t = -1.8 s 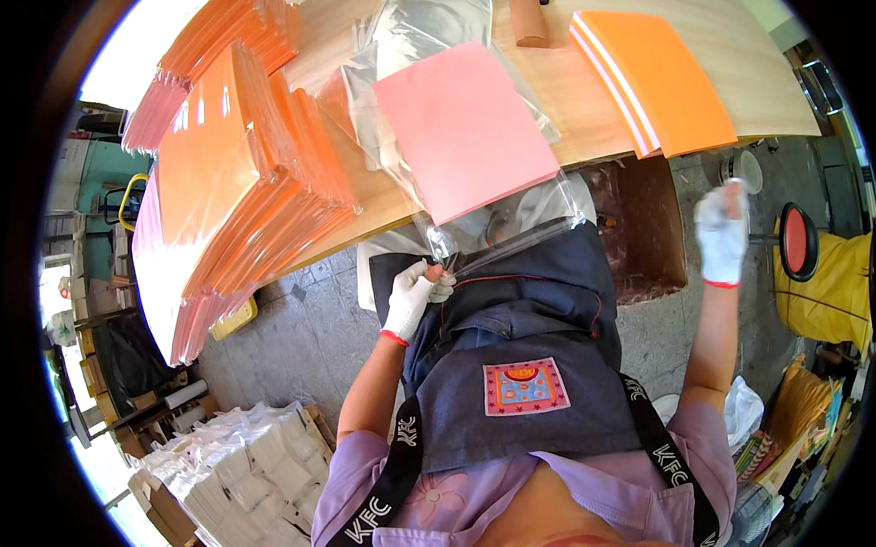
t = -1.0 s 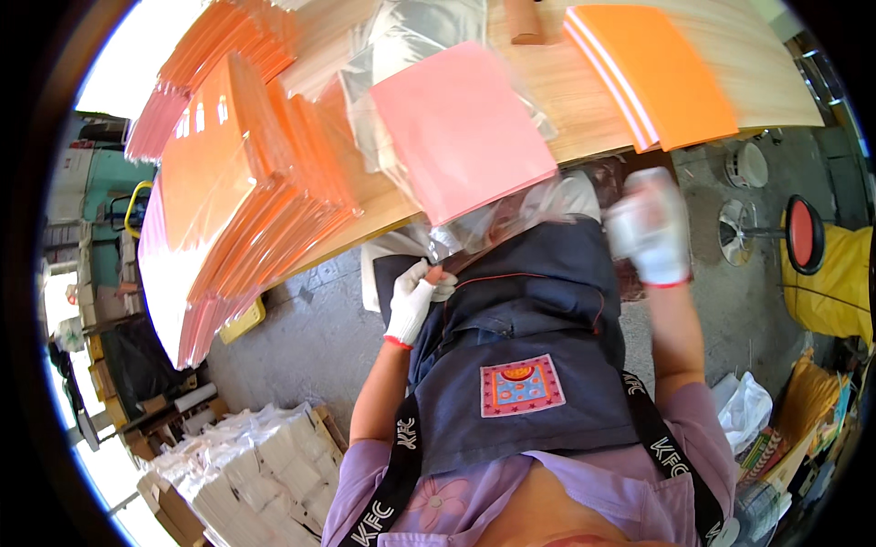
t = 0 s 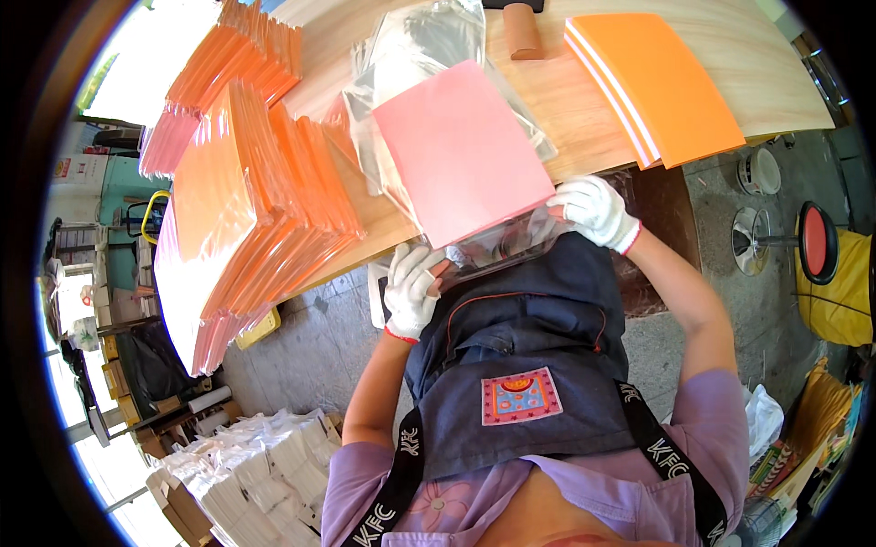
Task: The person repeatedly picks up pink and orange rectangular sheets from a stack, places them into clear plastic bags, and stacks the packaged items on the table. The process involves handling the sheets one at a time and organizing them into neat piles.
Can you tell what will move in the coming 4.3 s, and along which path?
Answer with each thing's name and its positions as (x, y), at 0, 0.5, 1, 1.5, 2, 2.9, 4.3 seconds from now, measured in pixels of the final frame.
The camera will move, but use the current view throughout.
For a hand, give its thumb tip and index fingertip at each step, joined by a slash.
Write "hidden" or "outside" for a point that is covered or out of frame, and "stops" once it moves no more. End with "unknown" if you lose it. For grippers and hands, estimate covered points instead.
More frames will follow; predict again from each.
pink sheets in clear bag: (463, 153) (476, 184) (470, 178) (208, 246) (168, 284) stops
orange sheet bundle: (657, 85) (657, 85) (657, 85) (657, 85) (657, 85) (665, 79) (553, 233)
left hand: (442, 280)/(442, 268) (429, 259)/(433, 260) (434, 246)/(430, 238) (212, 355)/(213, 342) (186, 335)/(190, 331) (458, 291)/(452, 268) (422, 204)/(419, 190)
right hand: (564, 221)/(556, 210) (566, 207)/(569, 219) (560, 171)/(549, 176) (301, 215)/(321, 202) (169, 286)/(198, 268) (732, 141)/(712, 148) (643, 218)/(621, 207)

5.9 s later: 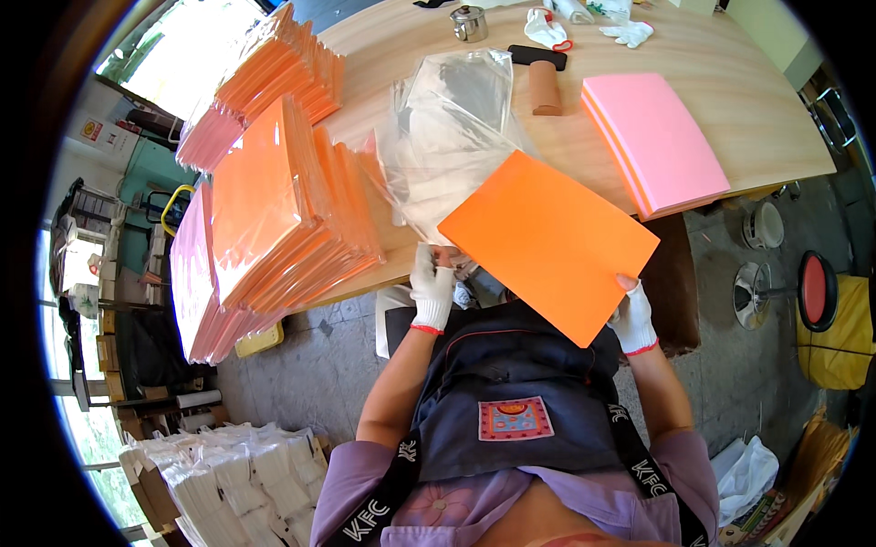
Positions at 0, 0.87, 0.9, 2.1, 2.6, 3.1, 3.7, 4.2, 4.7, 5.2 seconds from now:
orange sheet bundle: (550, 246) (520, 244) (520, 241) (488, 178) (488, 179) (491, 178) (492, 181) (485, 181) (491, 216) (487, 211)
clear plastic bag: (452, 178) (471, 199) (474, 200) (493, 194) (492, 195) (494, 194) (496, 197) (488, 192) (491, 216) (487, 211)
left hand: (445, 252)/(444, 256) (500, 306)/(501, 298) (497, 303)/(499, 297) (458, 294)/(461, 300) (459, 298)/(465, 304) (456, 300)/(465, 306) (444, 298)/(444, 291) (451, 299)/(464, 280) (433, 282)/(441, 281) (441, 272)/(441, 268)
right hand: (623, 276)/(606, 267) (562, 301)/(556, 295) (560, 300)/(554, 294) (557, 234)/(576, 209) (523, 246)/(521, 226) (469, 305)/(476, 298) (700, 322)/(702, 318) (568, 247)/(558, 239) (568, 245)/(569, 257) (551, 222)/(547, 227)

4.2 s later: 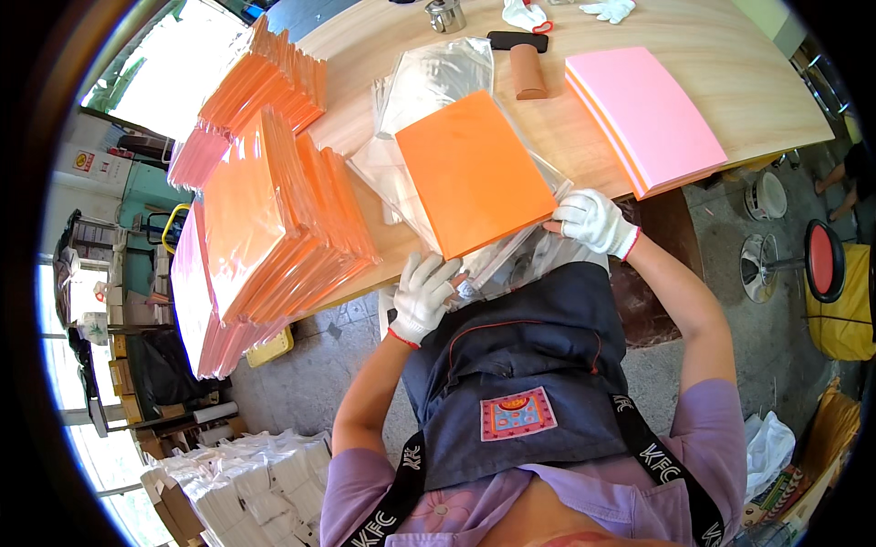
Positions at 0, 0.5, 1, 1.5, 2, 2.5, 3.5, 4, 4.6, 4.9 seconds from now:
orange sheet bundle: (474, 172) (484, 207) (477, 203) (303, 187) (232, 200) stops
clear plastic bag: (478, 183) (484, 207) (477, 203) (302, 187) (232, 200) stops
pink sheet bundle: (646, 115) (646, 115) (646, 115) (646, 115) (646, 115) (642, 103) (644, 99) (643, 96) (648, 106) (649, 103)
left hand: (450, 295)/(461, 275) (431, 278)/(439, 276) (437, 269)/(437, 264) (263, 295)/(274, 293) (215, 293)/(195, 274) (472, 327)/(471, 310) (468, 327)/(466, 309) (481, 328)/(480, 312) (648, 159)/(656, 175) (657, 151)/(652, 164)
right hand: (564, 233)/(553, 225) (565, 231)/(567, 243) (544, 208)/(541, 214) (432, 176)/(419, 159) (414, 177)/(422, 174) (661, 176)/(682, 147) (674, 171)/(690, 146) (682, 162)/(691, 147) (668, 175)/(676, 158) (709, 166)/(686, 182)

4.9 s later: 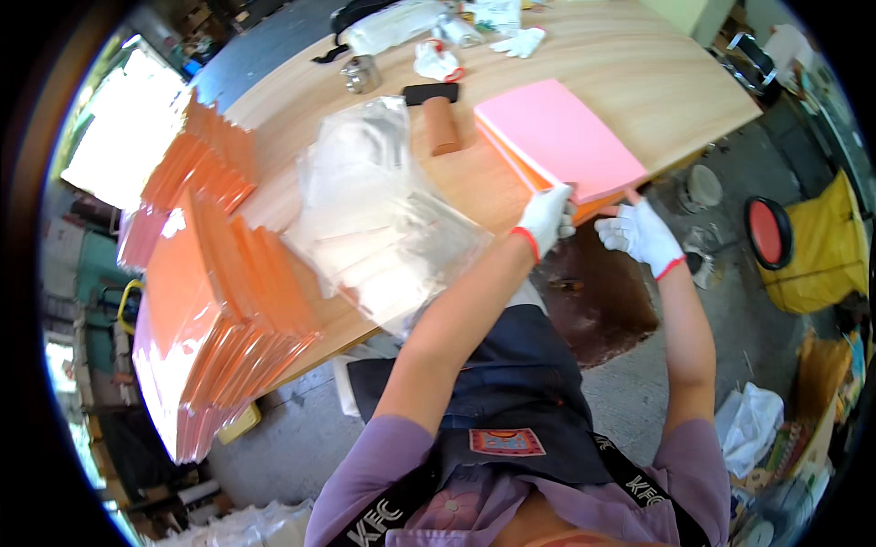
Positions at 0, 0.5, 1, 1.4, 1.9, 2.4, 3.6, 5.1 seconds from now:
pink sheet bundle: (561, 138) (561, 139) (536, 246) (492, 306) (465, 274) (448, 268) (406, 221) (407, 240)
clear plastic bag: (390, 246) (393, 249) (374, 227) (397, 242) (362, 222) (369, 237) (413, 239) (415, 257)
left hand: (573, 185)/(570, 199) (426, 281)/(401, 256) (386, 289)/(383, 274) (373, 292)/(370, 281) (374, 295)/(377, 279) (414, 305)/(412, 294) (417, 344)/(427, 346) (403, 363)/(411, 365)
right hand: (629, 186)/(608, 206) (618, 160)/(603, 158) (637, 251)/(613, 238) (568, 289)/(552, 284) (536, 290)/(526, 291) (511, 294)/(508, 285) (456, 270)/(451, 264) (542, 261)/(546, 269)

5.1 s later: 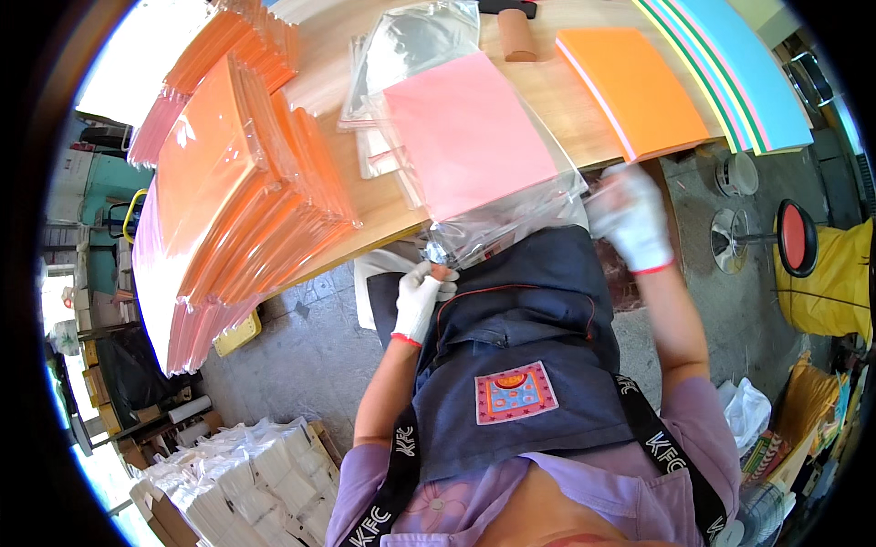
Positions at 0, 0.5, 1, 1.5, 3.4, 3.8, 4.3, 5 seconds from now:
pink sheet bundle: (468, 135) (471, 136) (476, 153) (478, 166) (150, 269) (151, 260) stops
clear plastic bag: (474, 155) (479, 158) (476, 158) (478, 166) (150, 269) (151, 260) stops
left hand: (442, 267)/(448, 272) (431, 255)/(445, 236) (430, 257)/(429, 255) (421, 236)/(424, 235) (172, 323)/(159, 321) (170, 384)/(163, 363) (493, 197)/(486, 162) (489, 177)/(480, 146)
right hand: (614, 183)/(617, 191) (592, 207)/(591, 181) (556, 215)/(564, 210) (557, 187)/(557, 204) (652, 269)/(654, 270) (671, 160)/(682, 147) (645, 147)/(662, 127) (665, 135)/(681, 135)

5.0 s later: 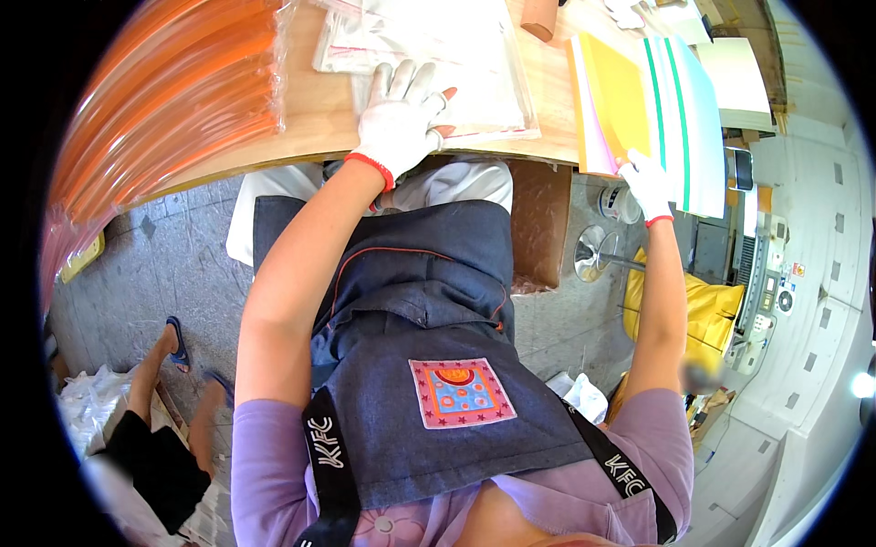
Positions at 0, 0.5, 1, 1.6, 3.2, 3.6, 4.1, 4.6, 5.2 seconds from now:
orange sheet bundle: (615, 98) (613, 98) (615, 99) (614, 103) (615, 100) (626, 103) (625, 111) (611, 105) (511, 209)
left hand: (443, 126)/(451, 89) (441, 126)/(449, 88) (468, 122)/(471, 84) (508, 192)/(521, 167) (535, 215)/(540, 197) (601, 159)/(596, 168) (600, 134)/(594, 144) (466, 167)/(471, 126) (363, 93)/(380, 79)
right hand: (619, 160)/(630, 166) (621, 159)/(630, 167) (612, 163)/(622, 158) (595, 161)/(616, 153) (611, 161)/(625, 164) (609, 162)/(618, 158) (635, 173)/(608, 176) (632, 153)/(622, 144) (591, 235)/(572, 216)

